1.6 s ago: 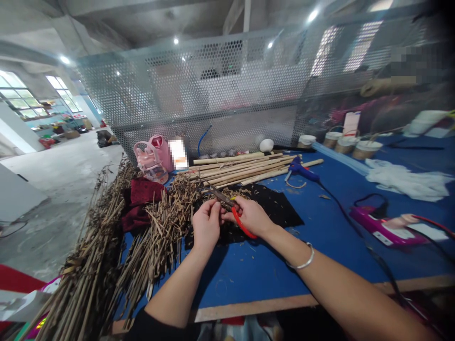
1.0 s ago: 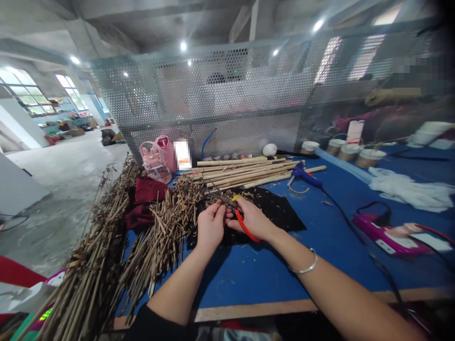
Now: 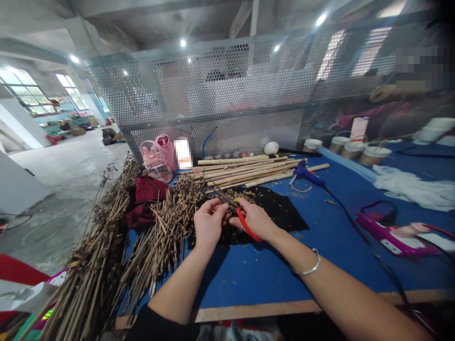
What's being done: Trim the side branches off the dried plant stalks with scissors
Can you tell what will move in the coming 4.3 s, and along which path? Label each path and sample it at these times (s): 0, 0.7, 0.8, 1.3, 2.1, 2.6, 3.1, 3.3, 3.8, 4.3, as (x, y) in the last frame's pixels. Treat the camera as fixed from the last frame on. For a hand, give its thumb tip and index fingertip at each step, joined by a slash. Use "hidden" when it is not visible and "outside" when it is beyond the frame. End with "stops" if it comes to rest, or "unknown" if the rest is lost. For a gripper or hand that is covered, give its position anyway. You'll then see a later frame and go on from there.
left hand: (227, 204)/(224, 202) (230, 206)/(230, 205) (231, 207)/(231, 205) (229, 206)/(229, 202) (228, 205)/(230, 202) (225, 203)/(227, 200) (227, 204)/(228, 202) (228, 206)/(230, 208) (228, 206)/(231, 209) (223, 202)/(226, 205)

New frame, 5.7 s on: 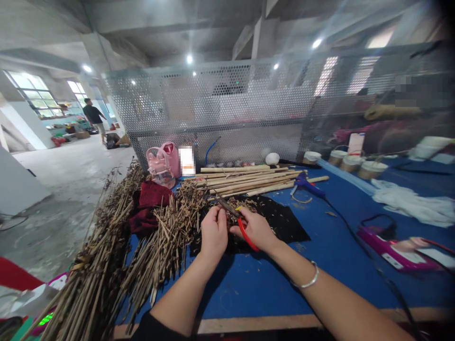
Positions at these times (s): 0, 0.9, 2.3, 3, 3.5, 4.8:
scissors with red and yellow handles: (238, 217) (239, 216) (239, 217) (238, 218) (238, 221) (313, 257)
left hand: (224, 211)/(228, 213) (228, 213)/(232, 212) (227, 213)/(232, 214) (222, 210)/(226, 213) (223, 212)/(228, 218) (202, 226)/(202, 226)
right hand: (231, 227)/(238, 222) (229, 229)/(240, 221) (230, 231)/(238, 222) (230, 230)/(239, 225) (228, 233)/(239, 227) (306, 260)/(292, 266)

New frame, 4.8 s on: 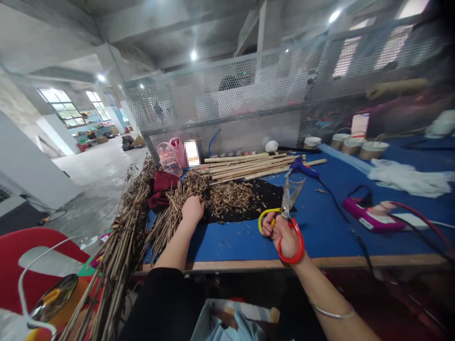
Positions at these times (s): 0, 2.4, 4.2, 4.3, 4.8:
scissors with red and yellow handles: (286, 214) hidden (282, 143) (281, 147) (271, 170)
left hand: (205, 203)/(205, 203) (190, 157)/(194, 159) (199, 187)/(201, 184) (199, 185)/(202, 183) (253, 259)/(258, 262)

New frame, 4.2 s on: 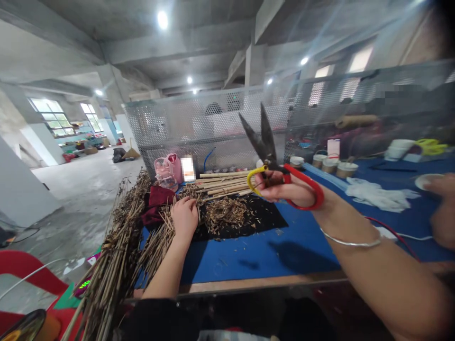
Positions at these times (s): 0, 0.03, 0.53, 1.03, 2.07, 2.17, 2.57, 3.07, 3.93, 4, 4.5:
scissors with red and yellow handles: (272, 167) (271, 170) (264, 189) (235, 184) (200, 184) (201, 188) (212, 192) (199, 195) (213, 134) (216, 132) (244, 83)
left hand: (196, 202)/(198, 200) (196, 201)/(199, 199) (251, 276)/(256, 279) (194, 203)/(191, 199) (186, 200)/(185, 199) (196, 205)/(193, 201) (189, 217)/(192, 209) (197, 215)/(192, 210) stops
right hand: (261, 193)/(259, 184) (262, 196)/(258, 187) (281, 204)/(263, 207) (230, 192)/(233, 190) (194, 193)/(197, 192) (197, 198)/(200, 196) (208, 199)/(209, 197) (198, 200)/(198, 198) (208, 148)/(211, 144) (210, 146)/(212, 141) (228, 105)/(233, 101)

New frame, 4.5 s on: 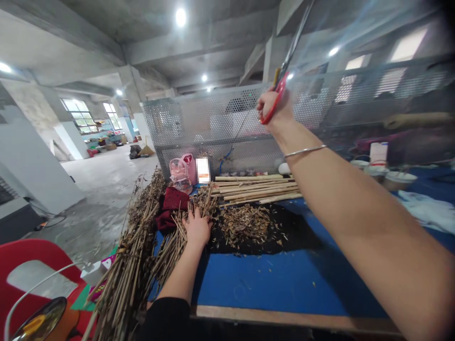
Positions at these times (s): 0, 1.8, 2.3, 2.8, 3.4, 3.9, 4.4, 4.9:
scissors with red and yellow handles: (282, 74) outside (430, 278) (435, 274) (291, 259) (316, 263) (308, 262) (304, 263)
straight dried stalk: hidden (231, 257) (230, 232) (255, 227) (265, 234) (280, 240) (278, 241) (274, 240)
left hand: (211, 224)/(209, 218) (229, 253)/(234, 268) (232, 240)/(236, 237) (254, 236)/(254, 227) (260, 240)/(258, 229) (255, 239)/(259, 241) (267, 223)/(262, 219) (262, 221)/(265, 226)
right hand: (257, 102)/(265, 97) (428, 105)/outside (392, 275)/(402, 276) (322, 245)/(335, 251) (264, 254)/(267, 255) (284, 258)/(291, 262) (282, 263)/(288, 267) (279, 262)/(286, 268)

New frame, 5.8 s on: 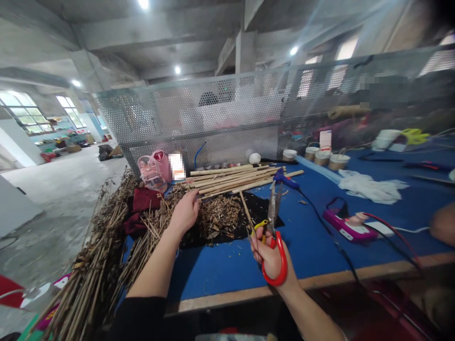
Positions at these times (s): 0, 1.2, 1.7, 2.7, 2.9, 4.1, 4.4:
scissors with red and yellow handles: (271, 230) (272, 232) (253, 251) (266, 234) (262, 233) (232, 206) (230, 208)
straight dried stalk: (250, 218) (250, 219) (224, 229) (234, 222) (234, 221) (215, 216) (220, 219)
left hand: (198, 201)/(202, 191) (185, 198)/(188, 196) (232, 250)/(229, 237) unknown
right hand: (250, 235)/(258, 237) (251, 238)/(260, 241) (230, 254)/(237, 255) (245, 250)/(252, 250) (243, 245)/(250, 244) (222, 213)/(227, 214) (222, 220)/(229, 213)

